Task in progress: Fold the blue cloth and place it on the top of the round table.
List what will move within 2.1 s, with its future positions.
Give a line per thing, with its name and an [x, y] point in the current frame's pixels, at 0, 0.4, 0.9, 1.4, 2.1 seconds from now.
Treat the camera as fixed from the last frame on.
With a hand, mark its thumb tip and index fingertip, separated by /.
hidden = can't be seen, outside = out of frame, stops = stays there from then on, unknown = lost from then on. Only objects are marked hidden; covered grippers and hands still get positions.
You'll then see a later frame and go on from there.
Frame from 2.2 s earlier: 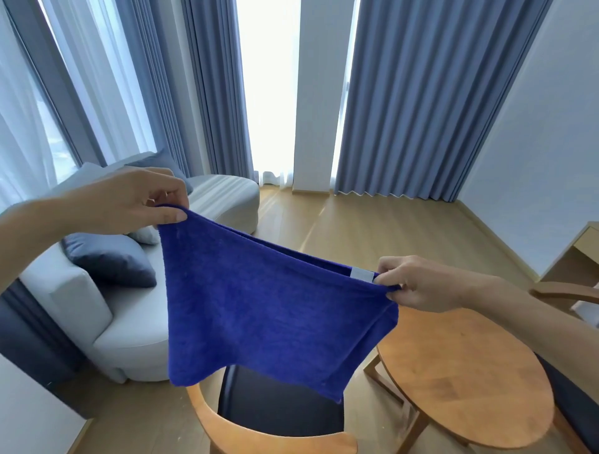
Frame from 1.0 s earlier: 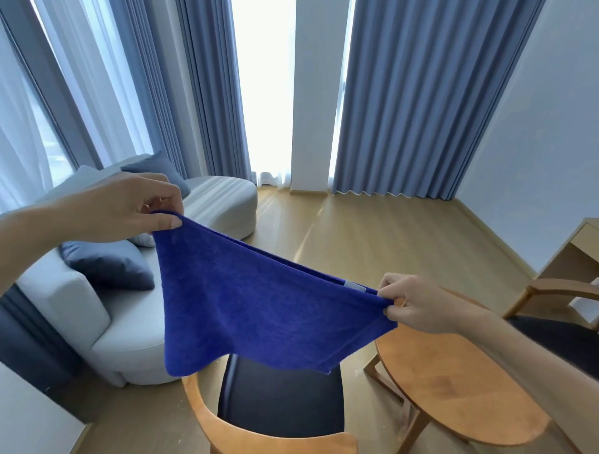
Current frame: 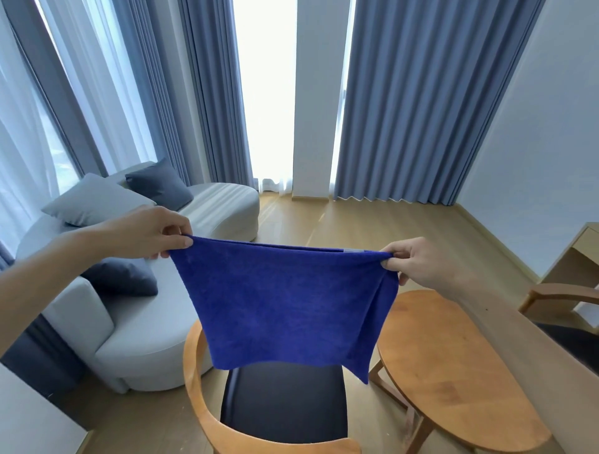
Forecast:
blue cloth: [288, 304] [290, 304] [294, 303] [304, 338] [284, 318]
left hand: [189, 240]/[186, 248] [193, 240]/[195, 244] [204, 247]/[210, 250] [216, 324]/[221, 333] [206, 276]/[169, 267]
right hand: [388, 262]/[374, 264] [394, 260]/[382, 253] [403, 258]/[384, 261] [399, 256]/[391, 268] [411, 268]/[403, 279]

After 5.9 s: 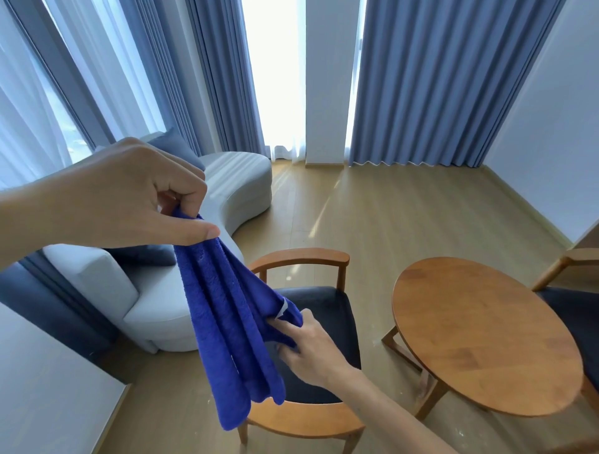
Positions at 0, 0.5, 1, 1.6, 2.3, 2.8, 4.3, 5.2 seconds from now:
blue cloth: [234, 320] [227, 333] [221, 305] [259, 300] [254, 310] [276, 303] [301, 327] [321, 331]
right hand: [275, 339]/[264, 311] [250, 343]/[251, 339] [349, 290]/[352, 291] [378, 230]/[370, 243] [382, 273]/[364, 282] [400, 247]/[387, 257] [388, 252]/[392, 251] [323, 254]/[314, 257]

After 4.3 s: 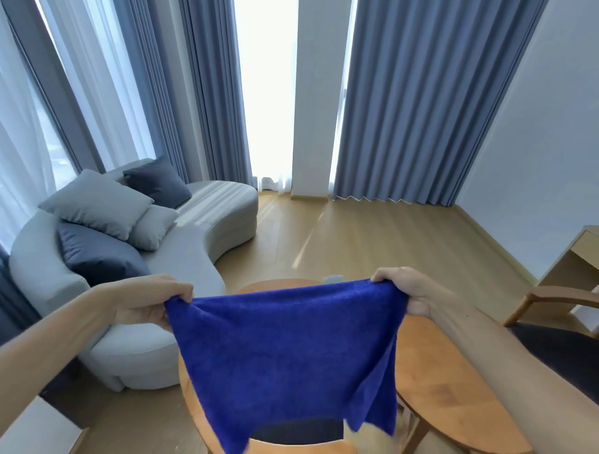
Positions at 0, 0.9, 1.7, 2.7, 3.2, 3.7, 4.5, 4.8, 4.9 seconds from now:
blue cloth: [288, 358] [308, 361] [323, 341] [302, 310] [290, 334] [321, 331] [304, 341] [284, 365] [283, 365]
left hand: [193, 311]/[187, 310] [303, 298]/[306, 300] [276, 331]/[267, 306] [269, 255]/[274, 253] [317, 263]/[314, 243] [294, 320]/[305, 316] [282, 305]/[267, 299] [290, 323]/[298, 331] [289, 329]/[314, 332]
right hand: [371, 285]/[375, 284] [312, 285]/[303, 288] [330, 276]/[319, 270] [360, 262]/[352, 260] [298, 278]/[300, 261] [327, 256]/[323, 256] [354, 315]/[346, 320] [337, 341]/[326, 345] [331, 346]/[321, 347]

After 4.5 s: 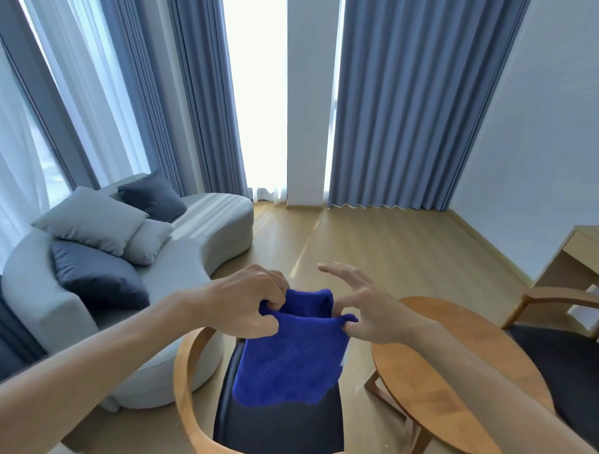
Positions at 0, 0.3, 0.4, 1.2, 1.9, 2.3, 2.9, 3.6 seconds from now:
blue cloth: [293, 351] [272, 376] [271, 377] [302, 337] [342, 323] [478, 379] [541, 376] [495, 358]
left hand: [269, 316]/[254, 310] [276, 334]/[283, 342] [273, 340]/[299, 342] [259, 296]/[250, 297] [307, 292]/[316, 292] [438, 339]/[442, 338] [505, 360]/[508, 359] [467, 345]/[467, 345]
right hand: [343, 323]/[335, 328] [326, 350]/[316, 355] [321, 355]/[312, 356] [353, 297]/[348, 302] [391, 316]/[382, 307] [528, 372]/[521, 358] [571, 368]/[563, 359] [517, 349]/[504, 346]

